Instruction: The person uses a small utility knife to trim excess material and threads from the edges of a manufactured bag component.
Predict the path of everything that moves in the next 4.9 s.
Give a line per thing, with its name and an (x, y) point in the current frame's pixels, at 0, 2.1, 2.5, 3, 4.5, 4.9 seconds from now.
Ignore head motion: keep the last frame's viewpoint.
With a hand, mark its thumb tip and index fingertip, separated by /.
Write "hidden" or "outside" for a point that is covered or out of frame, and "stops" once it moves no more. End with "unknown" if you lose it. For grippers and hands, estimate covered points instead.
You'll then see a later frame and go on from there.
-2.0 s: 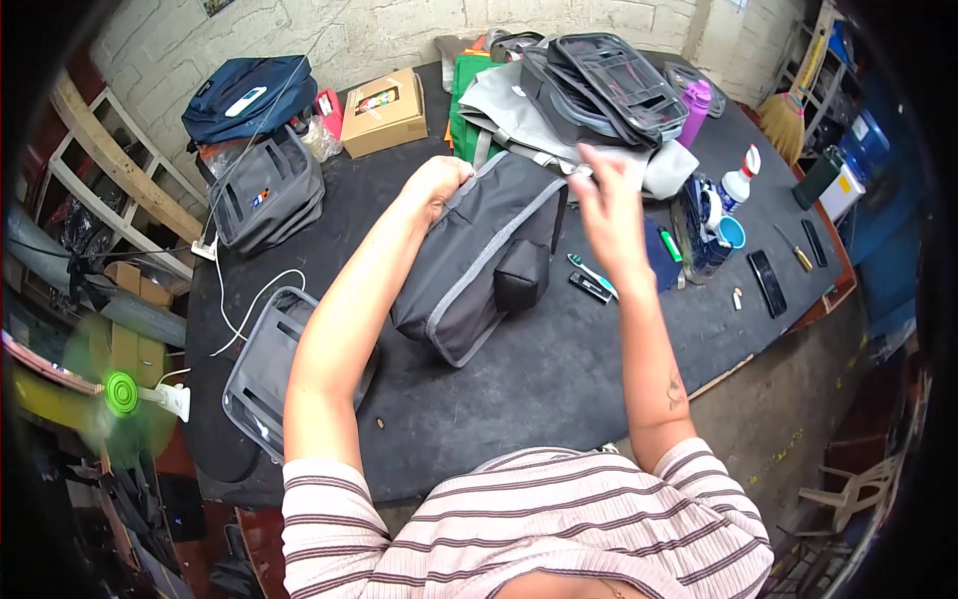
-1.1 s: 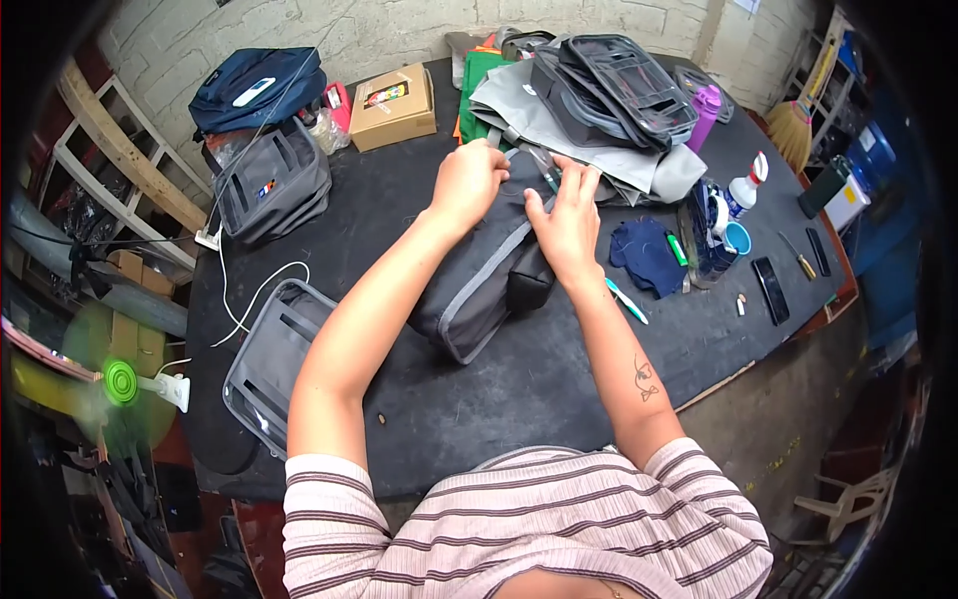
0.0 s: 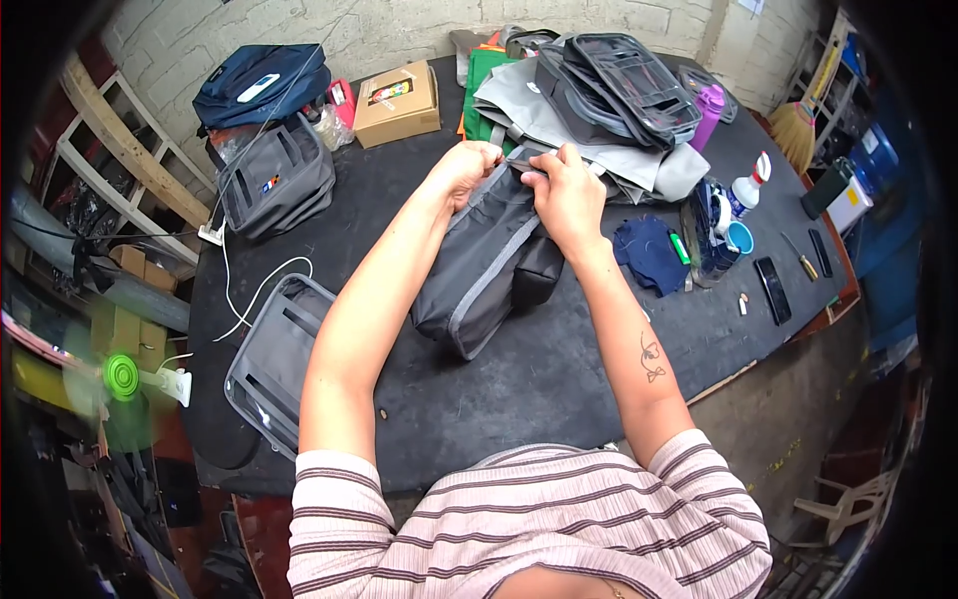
gray zippered bag with clear front: (486, 258) (484, 258) (483, 257) (483, 254) (493, 259) (505, 195)
small green-handled thread snips: (522, 166) (514, 179) (510, 184) (530, 173) (519, 174) (561, 207)
left hand: (501, 152)/(505, 162) (487, 169)/(488, 172) (481, 159)/(485, 166) (458, 155)/(457, 143) (499, 179)/(499, 159) (467, 161)/(470, 143)
right hand: (527, 173)/(535, 163) (520, 186)/(530, 178) (511, 194)/(522, 182) (518, 185)/(535, 162) (529, 183)/(530, 171) (526, 205)/(552, 173)

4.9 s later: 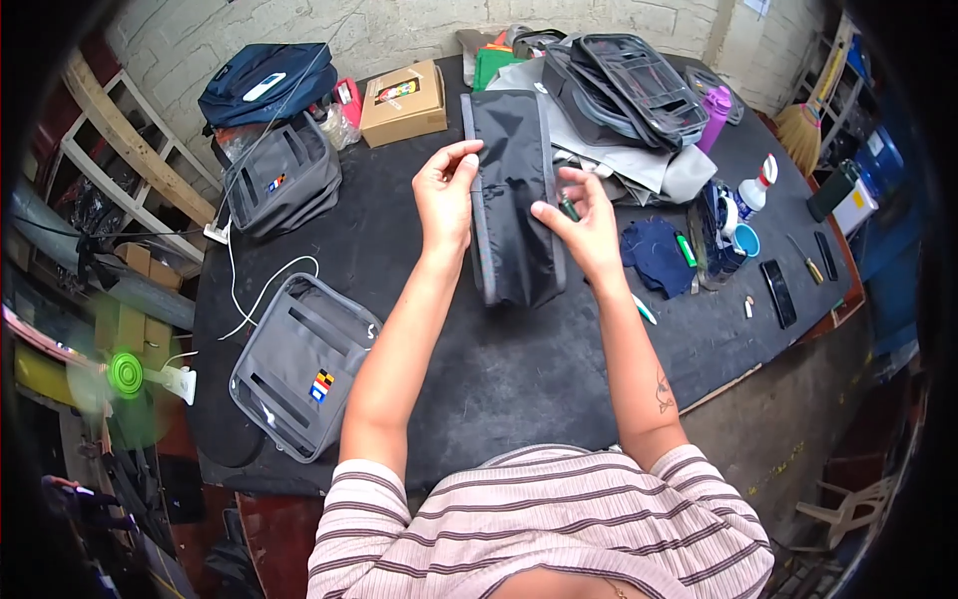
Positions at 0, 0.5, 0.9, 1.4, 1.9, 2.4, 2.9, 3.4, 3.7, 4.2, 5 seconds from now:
gray zippered bag with clear front: (513, 198) (506, 188) (514, 191) (527, 198) (524, 199) (524, 196) (519, 182) (522, 183) (521, 184) stops
small green-handled thread snips: (569, 210) (566, 198) (581, 213) (585, 231) (581, 240) (586, 224) (551, 221) (534, 231) (532, 229) (555, 229) (528, 223)
left hand: (476, 163)/(479, 144) (445, 171)/(454, 147) (463, 181)/(465, 164) (483, 184)/(482, 187) (492, 195)/(481, 185) (478, 187)/(483, 199) (504, 205)/(496, 172) (514, 208)/(502, 179) (511, 208)/(504, 172) (509, 200)/(505, 169) (511, 208)/(504, 174)
right hand: (535, 207)/(561, 176) (538, 198)/(542, 166) (551, 208)/(557, 174) (552, 224)/(561, 189) (545, 231)/(557, 199) (556, 219)/(564, 187) (543, 229)/(555, 204) (542, 240)/(543, 225) (536, 243)/(536, 229) (549, 234)/(548, 219) (536, 232)/(538, 213)

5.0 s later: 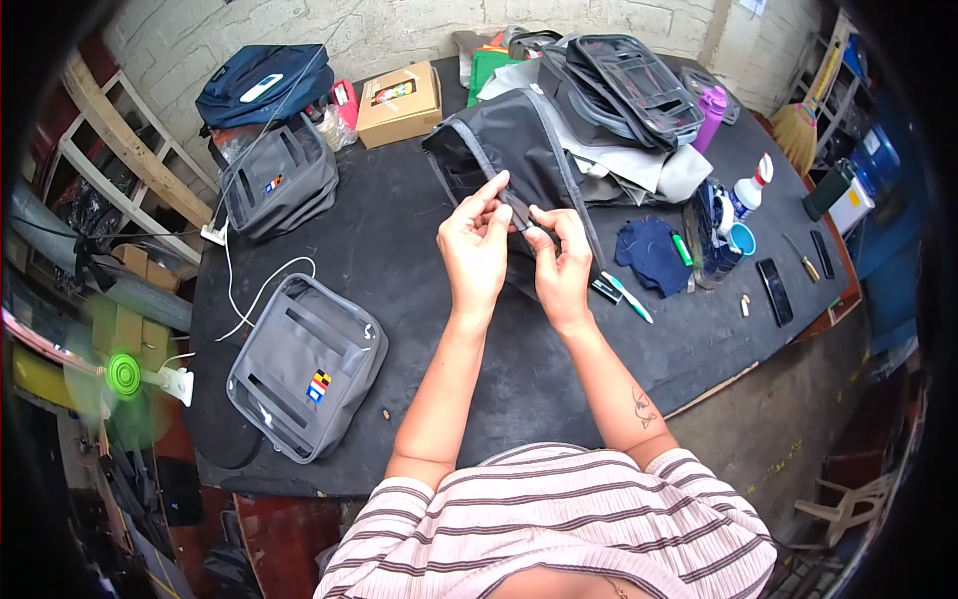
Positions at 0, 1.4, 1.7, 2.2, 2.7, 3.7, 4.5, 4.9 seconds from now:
gray zippered bag with clear front: (513, 177) (452, 181) (450, 182) (448, 182) (449, 185) (446, 184) (446, 184) (464, 197)
small green-handled thread snips: (525, 222) hidden hidden hidden hidden hidden hidden (554, 303)
black lighter: (605, 291) (539, 249) (526, 249) (521, 253) (516, 262) (517, 254) (510, 249) (561, 246)
left hand: (508, 206)/(502, 173) (473, 216)/(489, 198) (476, 219)/(493, 202) (473, 219)/(490, 203) (469, 229)/(486, 215) (468, 232)/(485, 214) (466, 233)/(484, 213) (471, 211)/(454, 184)
right hand: (533, 231)/(535, 212) (524, 241)/(529, 245) (509, 247)/(522, 234) (503, 248)/(522, 238) (504, 257)/(516, 247) (498, 249)/(515, 238) (496, 246)/(510, 232) (529, 252)/(545, 232)

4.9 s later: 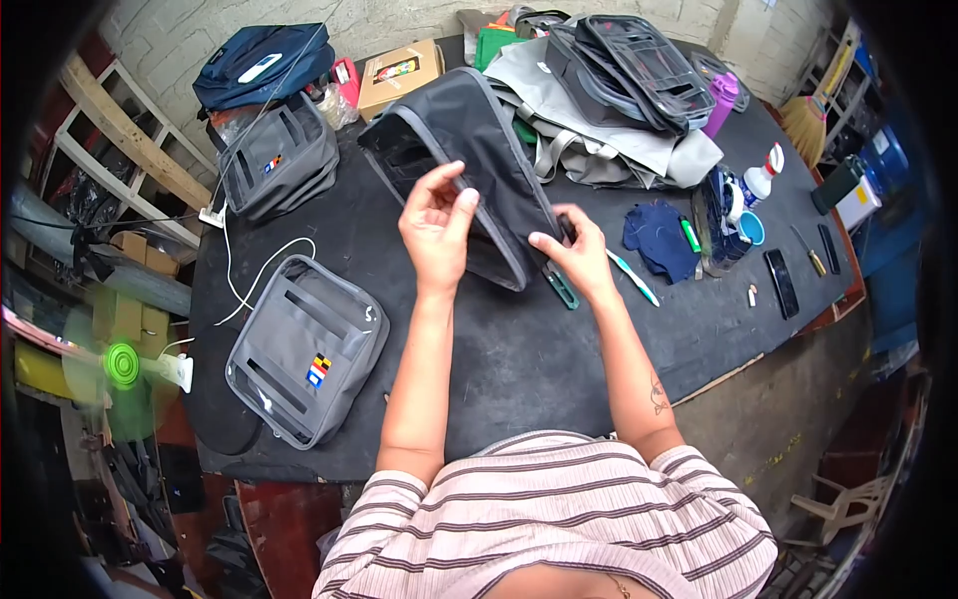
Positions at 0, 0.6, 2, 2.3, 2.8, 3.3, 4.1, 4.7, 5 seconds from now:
gray zippered bag with clear front: (467, 177) (498, 180) (502, 172) (502, 174) (505, 173) (504, 176) (517, 164) (512, 196) (516, 198)
small green-handled thread snips: (560, 285) (560, 285) (505, 192) (504, 192) (516, 197) (508, 205) (636, 182) (611, 256) (605, 263)
black lighter: (567, 229) (587, 250) hidden hidden (608, 268) (608, 268) (608, 268) hidden hidden
left hand: (475, 192)/(457, 164) (491, 233)/(470, 198) (452, 182)/(458, 194) (453, 188)/(457, 193) (465, 196)/(461, 199) (460, 192)/(464, 199) (532, 270)/(487, 193) (515, 203)/(470, 142) (507, 216)/(504, 221)
right hand: (534, 234)/(551, 214) (553, 240)/(558, 246) (512, 204)/(522, 187) (514, 202)/(521, 187) (524, 204)/(534, 190) (517, 212)/(525, 194) (576, 185)/(570, 160) (558, 262)/(567, 235) (569, 256)/(567, 238)

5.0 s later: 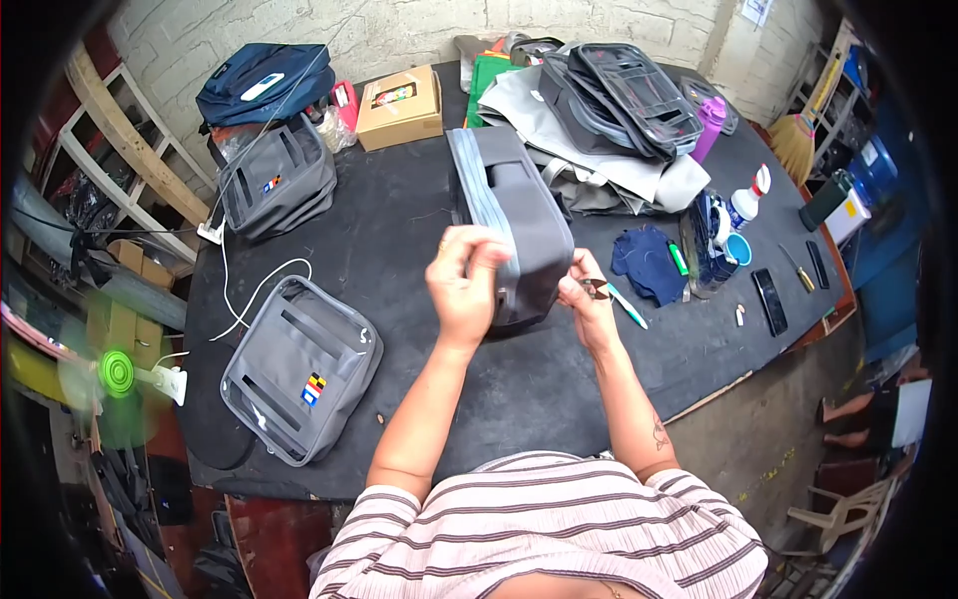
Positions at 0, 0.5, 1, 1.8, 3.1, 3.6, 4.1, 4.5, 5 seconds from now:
gray zippered bag with clear front: (509, 225) (502, 217) (510, 204) (517, 286) (516, 283) (522, 281) (512, 266) (521, 253) (539, 227)
small green-handled thread snips: (594, 288) (599, 280) (589, 282) (678, 300) (624, 286) (642, 309) (643, 312) (644, 315) (646, 321)
left hand: (501, 243)/(497, 248) (487, 242)/(479, 210) (477, 245)/(468, 223) (536, 319)/(540, 303) (452, 322)/(427, 281) (460, 237)/(467, 223) (415, 233)/(413, 207) (418, 204)/(394, 177) (526, 265)/(504, 229)
right hand: (559, 281)/(558, 263) (557, 274)/(543, 243) (552, 270)/(546, 261) (664, 280)/(651, 275) (602, 284)/(594, 274) (625, 301)/(633, 301) (608, 312)/(605, 305) (579, 262)/(583, 252) (573, 275)/(576, 274)

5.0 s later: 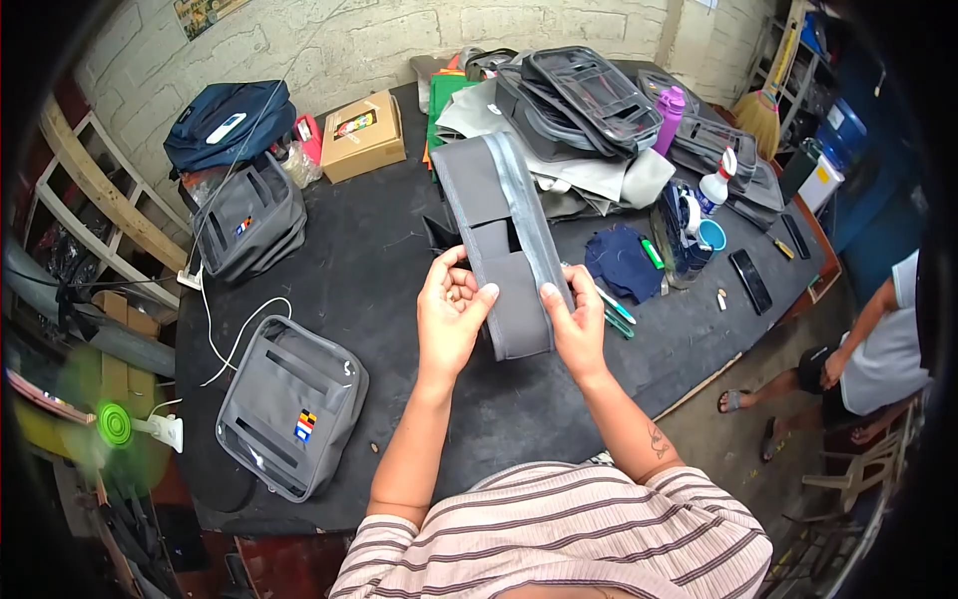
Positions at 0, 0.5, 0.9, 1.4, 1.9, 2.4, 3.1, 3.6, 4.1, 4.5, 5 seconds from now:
small green-handled thread snips: (617, 322) (617, 322) (617, 322) (576, 303) (531, 284) (487, 264) (481, 263) (506, 260) (484, 265) (483, 256) (491, 242)
left hand: (495, 283)/(470, 249) (460, 249)/(463, 235) (449, 270)/(453, 263) (441, 262)/(446, 272) (447, 267)/(456, 267) (450, 257)/(457, 266) (451, 267)/(454, 263) (463, 253)/(456, 252) (454, 255)/(461, 257) (453, 255)/(455, 254) (465, 254)/(449, 235)
right hand: (543, 286)/(547, 284) (530, 318)/(540, 307) (565, 307)/(571, 289) (573, 323)/(584, 309) (619, 279)/(619, 279) (509, 277)/(499, 257) (503, 272)/(492, 256) (515, 273)/(514, 249) (508, 276)/(497, 256) (507, 264)/(497, 249) (504, 250)/(506, 235)

